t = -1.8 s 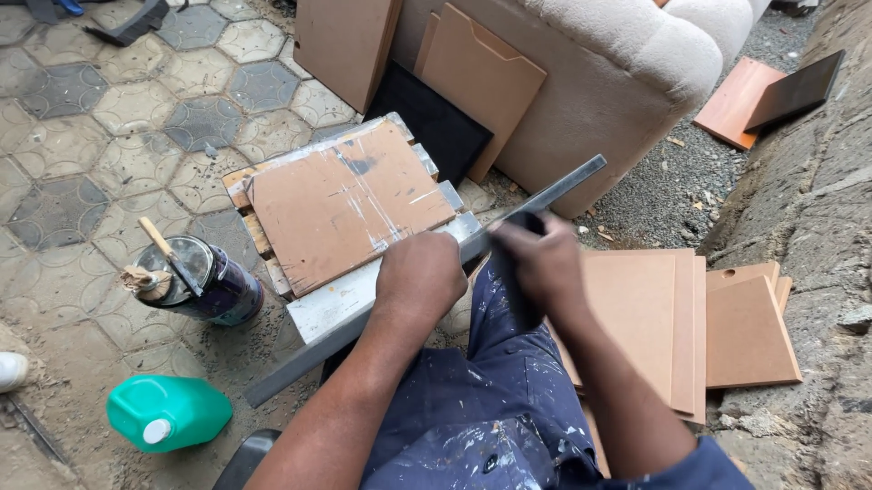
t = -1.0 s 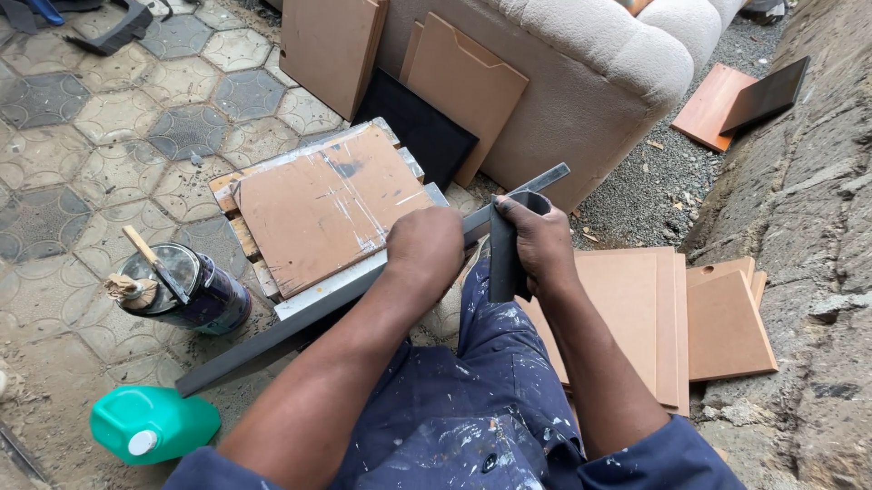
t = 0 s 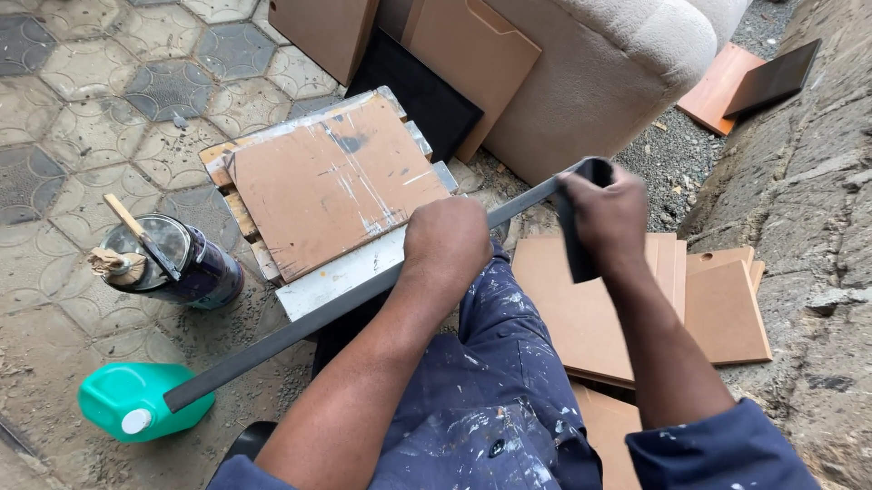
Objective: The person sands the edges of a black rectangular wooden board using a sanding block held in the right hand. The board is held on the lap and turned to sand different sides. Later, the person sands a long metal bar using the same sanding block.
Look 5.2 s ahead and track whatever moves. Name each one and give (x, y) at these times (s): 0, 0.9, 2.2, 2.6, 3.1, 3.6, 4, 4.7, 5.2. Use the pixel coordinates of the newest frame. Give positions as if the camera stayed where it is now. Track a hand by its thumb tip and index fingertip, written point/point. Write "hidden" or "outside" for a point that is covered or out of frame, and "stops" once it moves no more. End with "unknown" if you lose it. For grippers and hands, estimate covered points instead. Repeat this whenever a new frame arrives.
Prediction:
long black wooden board: (375, 286) (368, 291) (373, 294) (376, 294) (375, 299) stops
dark folded sandpaper block: (579, 218) (613, 212) (537, 256) (572, 232) (567, 241) (529, 270) (576, 241) (519, 291) (581, 240)
left hand: (470, 229)/(470, 241) (471, 230)/(465, 234) (471, 232)/(468, 247) (474, 233)/(471, 248) (475, 239)/(471, 250) stops
right hand: (558, 179)/(571, 186) (558, 200)/(547, 195) (573, 181)/(584, 189) (563, 191)/(571, 196) (552, 198)/(558, 210) (551, 199)/(556, 207) (568, 202)/(573, 209) (505, 245)/(510, 257) (575, 191)/(584, 198)

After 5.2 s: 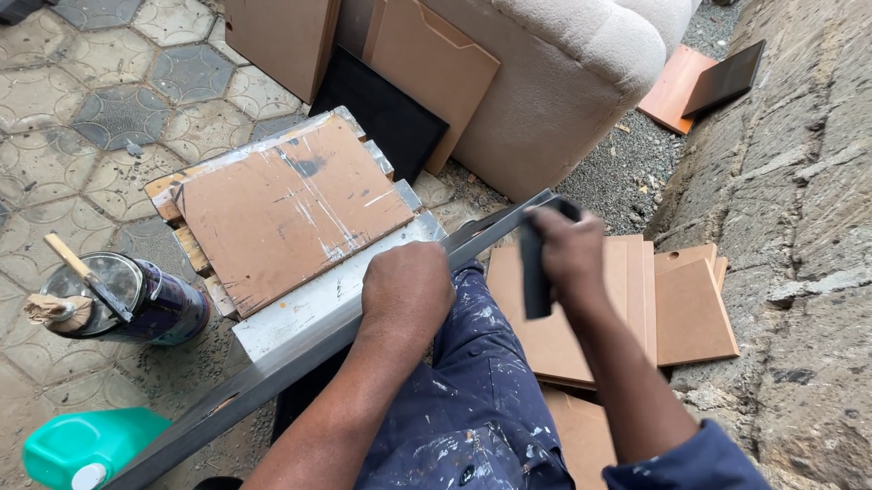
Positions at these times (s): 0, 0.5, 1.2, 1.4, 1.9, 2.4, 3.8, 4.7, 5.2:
long black wooden board: (331, 339) (320, 325) (340, 310) (342, 308) (350, 316) (351, 323) (352, 322) (356, 325) (350, 330)
dark folded sandpaper block: (537, 259) (537, 243) (557, 225) (517, 259) (544, 241) (551, 239) (558, 249) (560, 241) (562, 257)
left hand: (428, 269)/(426, 281) (427, 255)/(425, 262) (471, 232)/(462, 241) (467, 231)/(462, 242) (478, 227)/(477, 238) (484, 235)/(479, 244) (485, 238)/(480, 245) (485, 238)/(483, 249) (495, 248)/(489, 260)
right hand: (527, 210)/(537, 216) (531, 195)/(540, 201) (552, 183)/(559, 189) (512, 216)/(516, 223) (529, 197)/(540, 201) (535, 193)/(546, 204) (559, 207)/(568, 214) (567, 199)/(569, 204) (564, 218)/(570, 225)

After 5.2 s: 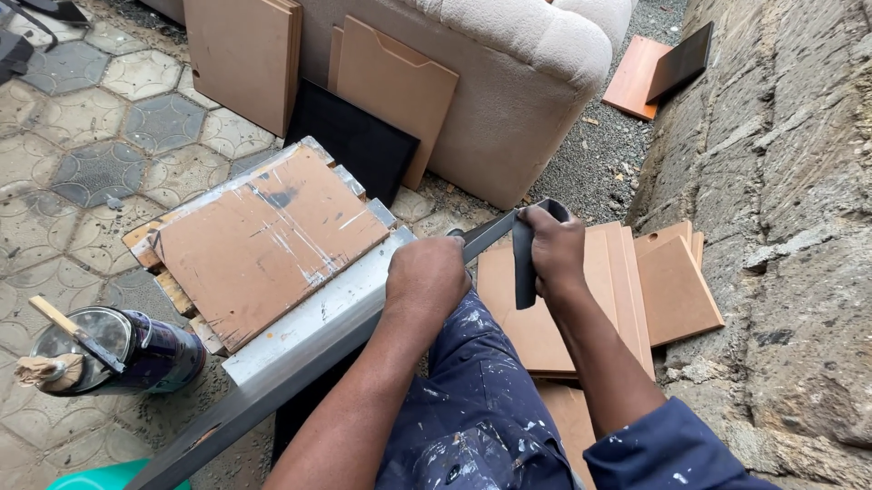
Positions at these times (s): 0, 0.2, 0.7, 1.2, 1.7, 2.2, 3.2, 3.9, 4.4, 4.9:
long black wooden board: (330, 350) (329, 349) (321, 348) (323, 343) (323, 342) (322, 347) (318, 345) stops
dark folded sandpaper block: (527, 253) (523, 261) (558, 231) (566, 226) (562, 227) (556, 227) (584, 211) (564, 208) (555, 221) (560, 215)
left hand: (459, 252)/(456, 265) (456, 257)/(454, 266) (447, 258)/(448, 260) (445, 259)/(446, 259) stops
right hand: (524, 215)/(530, 221) (516, 215)/(524, 221) (511, 212)/(530, 201) (514, 216)/(510, 211) (511, 219)/(507, 219) (509, 224)/(502, 227) (542, 200)/(535, 192) (510, 201)/(508, 205) (505, 209)/(502, 212) (503, 204)/(506, 214)

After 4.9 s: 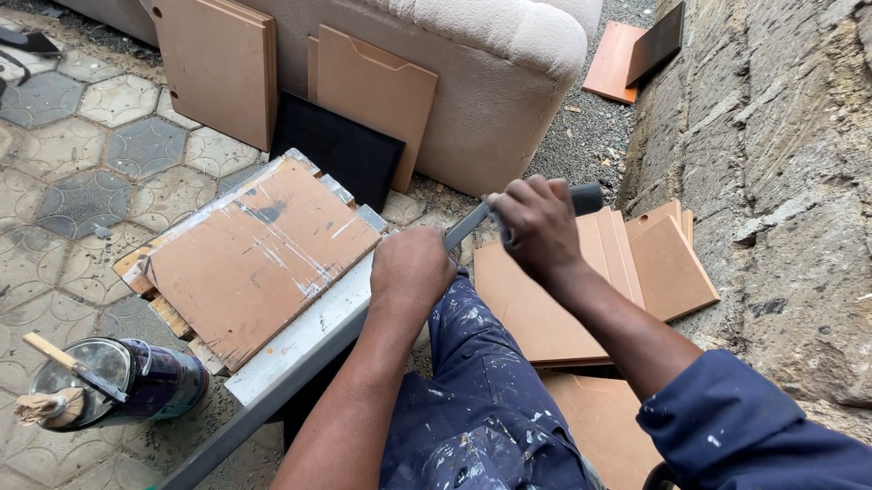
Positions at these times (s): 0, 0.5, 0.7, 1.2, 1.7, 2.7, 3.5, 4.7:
dark folded sandpaper block: (550, 207) (578, 196) (557, 215) (547, 220) (539, 227) (525, 241) (548, 228) (544, 220)
right hand: (494, 200)/(497, 211) (533, 185)/(526, 182) (508, 207)/(499, 208) (492, 209)/(493, 217) (489, 214)/(487, 220) (475, 233)/(467, 236) (499, 215)/(495, 216) (499, 207)/(490, 204)

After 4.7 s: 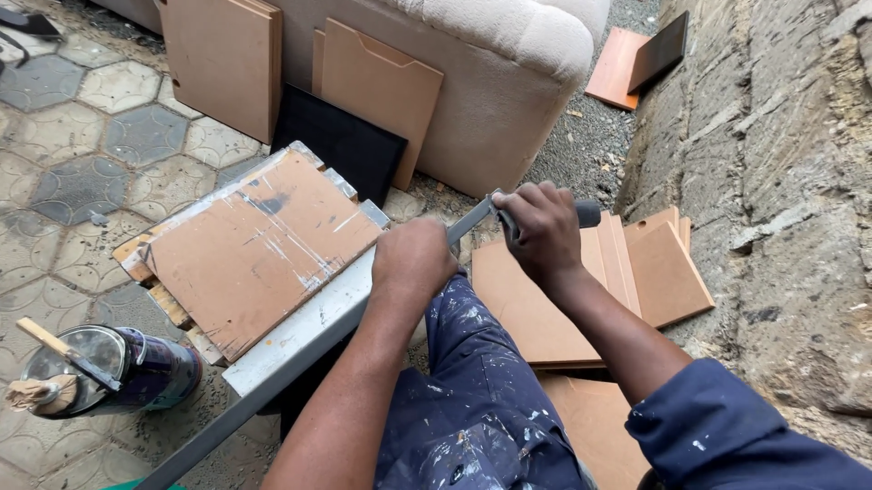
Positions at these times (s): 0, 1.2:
dark folded sandpaper block: (549, 219) (534, 229)
left hand: (440, 257)/(439, 257) (408, 277)/(402, 275)
right hand: (504, 205)/(496, 201) (487, 213)/(475, 212)

